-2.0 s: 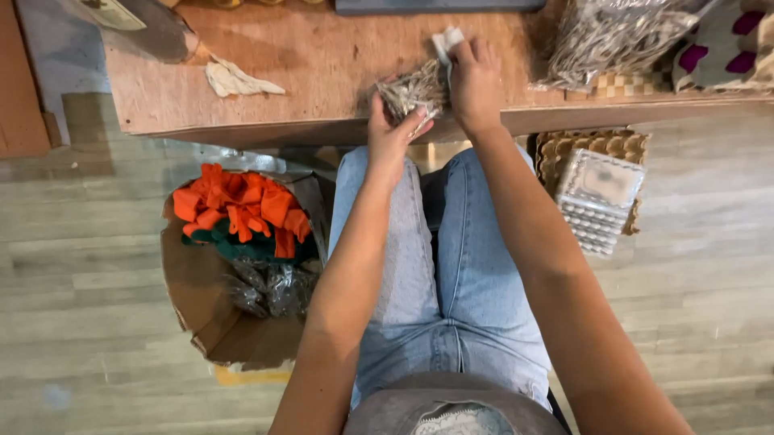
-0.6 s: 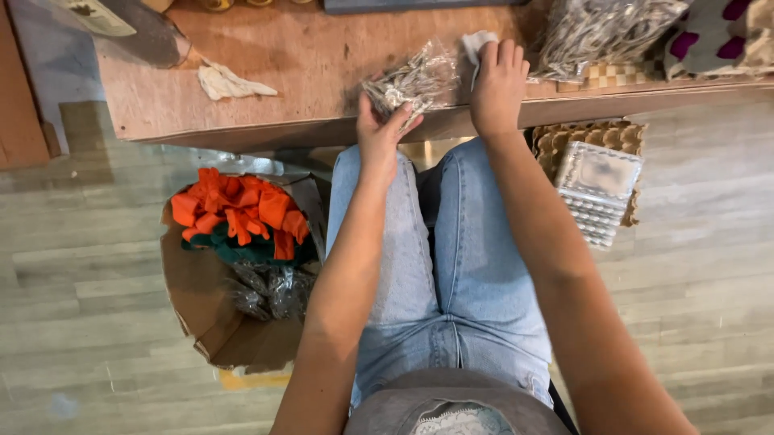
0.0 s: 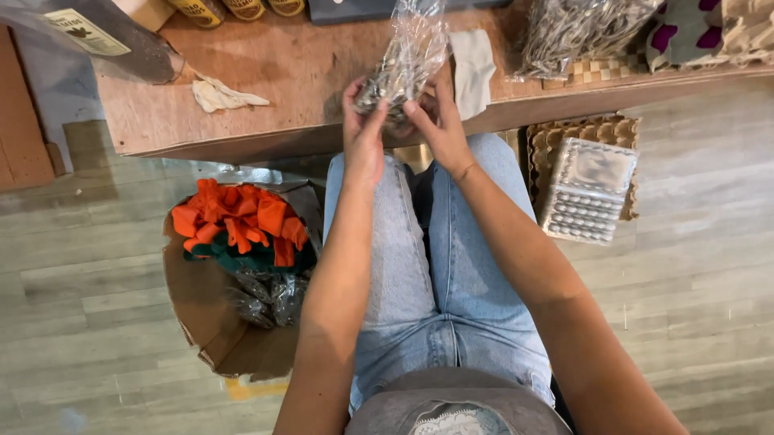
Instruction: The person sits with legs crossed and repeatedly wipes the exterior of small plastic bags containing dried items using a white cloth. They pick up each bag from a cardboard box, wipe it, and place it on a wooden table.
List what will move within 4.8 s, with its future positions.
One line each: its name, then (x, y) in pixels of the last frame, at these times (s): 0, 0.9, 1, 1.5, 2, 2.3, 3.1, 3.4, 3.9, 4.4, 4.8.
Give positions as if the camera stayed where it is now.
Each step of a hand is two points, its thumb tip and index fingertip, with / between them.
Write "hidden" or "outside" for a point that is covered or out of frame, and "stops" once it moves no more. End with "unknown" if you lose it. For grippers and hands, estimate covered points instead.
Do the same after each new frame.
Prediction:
clear plastic bag of dried fish: (402, 66) (621, 46) (619, 42) (618, 43) (616, 48) (615, 49) (618, 41) stops
white wiping cloth: (472, 70) (472, 70) (472, 70) (472, 70) (472, 70) (472, 70) (466, 52) (407, 79) (416, 110) stops
left hand: (387, 104)/(368, 81) (498, 152)/(514, 111) (523, 148)/(542, 102) (557, 104)/(599, 66) (563, 95)/(605, 55) (566, 94)/(606, 51) (435, 108)/(421, 72) (431, 103)/(408, 88) (409, 93)/(409, 97) (418, 96)/(407, 86) (249, 194)/(239, 190)
right hand: (406, 103)/(410, 80) (618, 77)/(654, 52) (614, 73)/(643, 50) (624, 60)/(662, 45) (636, 54)/(665, 38) (612, 61)/(659, 50) (467, 69)/(487, 58) (430, 95)/(439, 96) (443, 98)/(444, 101) (430, 109)/(436, 105) (423, 107)/(417, 96)

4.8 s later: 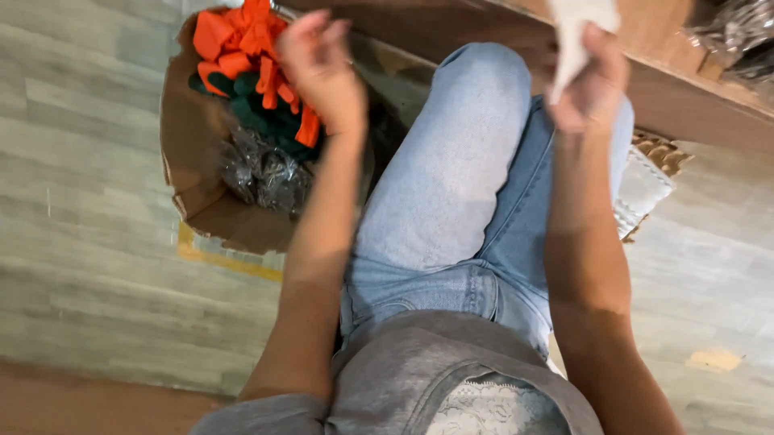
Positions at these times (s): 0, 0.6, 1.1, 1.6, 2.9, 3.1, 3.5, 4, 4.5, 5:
white wiping cloth: (578, 34) (346, 84) (341, 94) (341, 92) (375, 56) (473, 36) (700, 74) outside outside (551, 11)
clear plastic bag of dried fish: hidden hidden hidden hidden (288, 125) (367, 30) outside outside (631, 4) outside
left hand: (329, 37)/(319, 26) (313, 198)/(313, 197) (316, 218)/(308, 220) (308, 208)/(316, 187) (281, 122)/(275, 121) (324, 44)/(315, 24) outside outside outside outside
right hand: (579, 32)/(575, 16) (348, 81)/(364, 75) (342, 90)/(359, 78) (344, 92)/(359, 79) (391, 61)/(374, 37) (491, 41)/(485, 10) (718, 77)/(736, 39) (607, 4)/outside (557, 4)/outside (536, 60)/(542, 17)

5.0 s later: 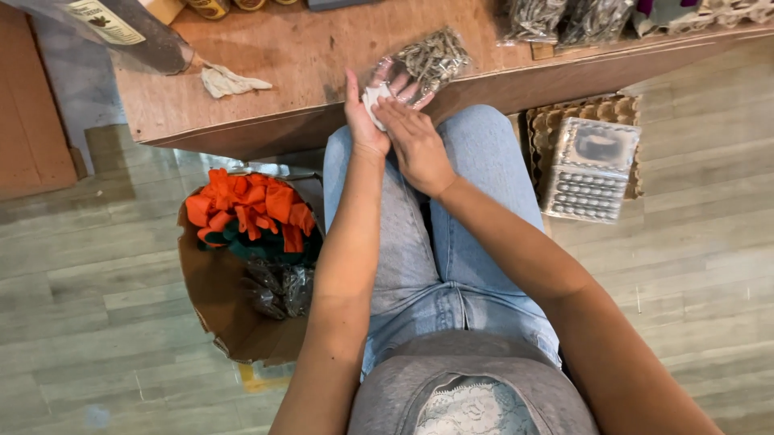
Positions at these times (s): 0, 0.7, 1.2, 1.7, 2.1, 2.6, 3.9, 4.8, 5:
white wiping cloth: (376, 101) (379, 64) (394, 37) (438, 17) (379, 65) (450, 31) (434, 19) (418, 16) (447, 87)
clear plastic bag of dried fish: (426, 64) (429, 57) (423, 56) (411, 67) (422, 52) (400, 58) (405, 54) (408, 57) (437, 41)
left hand: (347, 71)/(391, 65) (364, 73)/(386, 61) (364, 72)/(384, 58) (365, 69)/(389, 53) (355, 75)/(377, 64) (354, 73)/(377, 52) (353, 71)/(373, 49) (350, 68)/(392, 40) (394, 72)/(388, 59)
right hand: (390, 132)/(375, 107) (381, 105)/(371, 79) (386, 68)/(387, 44) (450, 36)/(439, 16) (377, 116)/(369, 85) (418, 72)/(437, 38) (454, 39)/(443, 10) (432, 66)/(416, 28) (450, 43)/(449, 32)

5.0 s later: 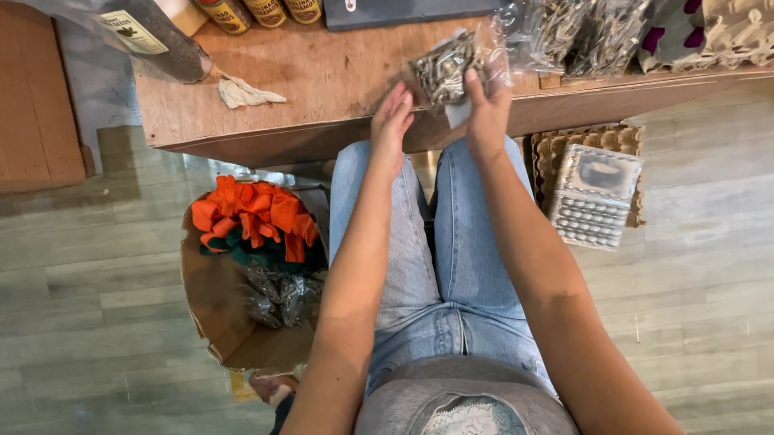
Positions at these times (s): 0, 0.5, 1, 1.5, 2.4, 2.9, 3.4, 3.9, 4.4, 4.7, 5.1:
white wiping cloth: (458, 112) (457, 109) (451, 51) (388, 83) (444, 70) (459, 44) (455, 62) (415, 96) (398, 123) (424, 93) (416, 75)
clear plastic bag of dried fish: (451, 69) (423, 81) (427, 94) (450, 78) (413, 90) (420, 92) (424, 87) (437, 75) (415, 77) (414, 77) (440, 70)
left hand: (408, 96)/(402, 82) (389, 96)/(389, 94) (412, 99)/(396, 77) (394, 99)/(394, 84) (420, 103)/(397, 74) (423, 104)/(401, 75) (413, 97)/(390, 84) (409, 106)/(396, 79) (400, 99)/(387, 76) (403, 106)/(378, 83) (412, 111)/(391, 78)
right hand: (464, 71)/(463, 60) (452, 81)/(453, 78) (474, 76)/(469, 55) (397, 105)/(390, 79) (429, 84)/(429, 61) (452, 60)/(452, 39) (473, 74)/(461, 65) (433, 121)/(423, 94) (418, 136)/(398, 121) (439, 121)/(427, 105) (411, 107)/(408, 80)

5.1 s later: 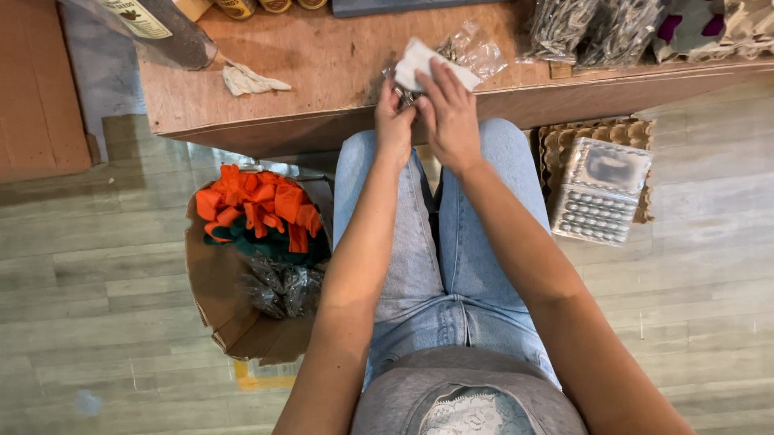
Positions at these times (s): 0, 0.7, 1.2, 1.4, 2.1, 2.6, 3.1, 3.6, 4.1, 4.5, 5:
white wiping cloth: (426, 65) (452, 27) (466, 27) (455, 54) (457, 36) (481, 24) (473, 45) (457, 31) (458, 41) (442, 42) (413, 100)
clear plastic bag of dried fish: (450, 60) (419, 76) (428, 76) (423, 73) (421, 81) (427, 77) (423, 74) (419, 78) (417, 71) (418, 71) (428, 63)
left hand: (420, 103)/(399, 69) (426, 97)/(393, 70) (426, 97)/(392, 68) (424, 96)/(393, 69) (424, 102)/(392, 73) (423, 104)/(390, 74) (419, 101)/(385, 74) (422, 102)/(390, 71) (413, 90)/(387, 74) (419, 96)/(390, 66) (393, 80)/(386, 71)
right hand: (420, 100)/(417, 71) (447, 44)/(443, 29) (484, 48)/(472, 30) (466, 97)/(460, 62) (455, 69)/(444, 39) (471, 57)/(469, 30) (471, 81)/(465, 51) (474, 79)/(446, 33) (463, 73)/(450, 40) (467, 89)/(442, 48) (413, 135)/(395, 118)

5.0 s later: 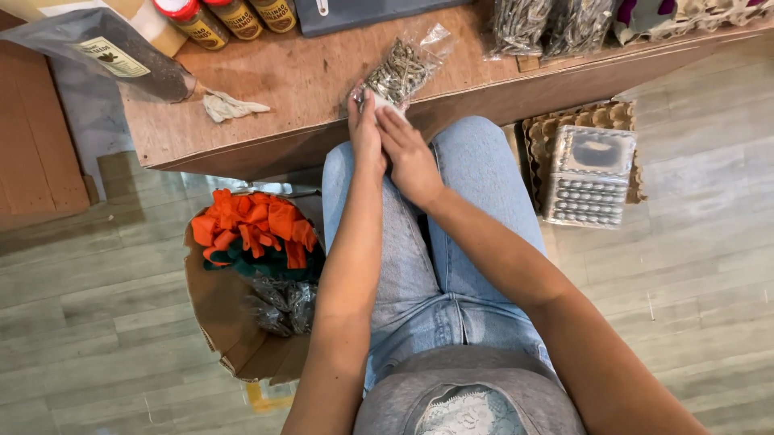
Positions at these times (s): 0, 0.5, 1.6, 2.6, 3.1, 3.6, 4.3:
white wiping cloth: (387, 108) (434, 122) (540, 66) (555, 75) (556, 75) (554, 78) (547, 82)
clear plastic bag of dried fish: (400, 70) (402, 80) (549, 1) (536, 19) (537, 18) (535, 21) (534, 14)
left hand: (368, 90)/(361, 82) (375, 97)/(365, 96) (524, 49)/(510, 21) (529, 52)/outside (551, 55)/outside (544, 68)/outside (548, 51)/outside
right hand: (391, 141)/(372, 126) (436, 113)/(436, 96) (552, 52)/(589, 24) (562, 67)/(604, 38) (566, 66)/(606, 43) (567, 69)/(594, 53) (563, 73)/(598, 58)

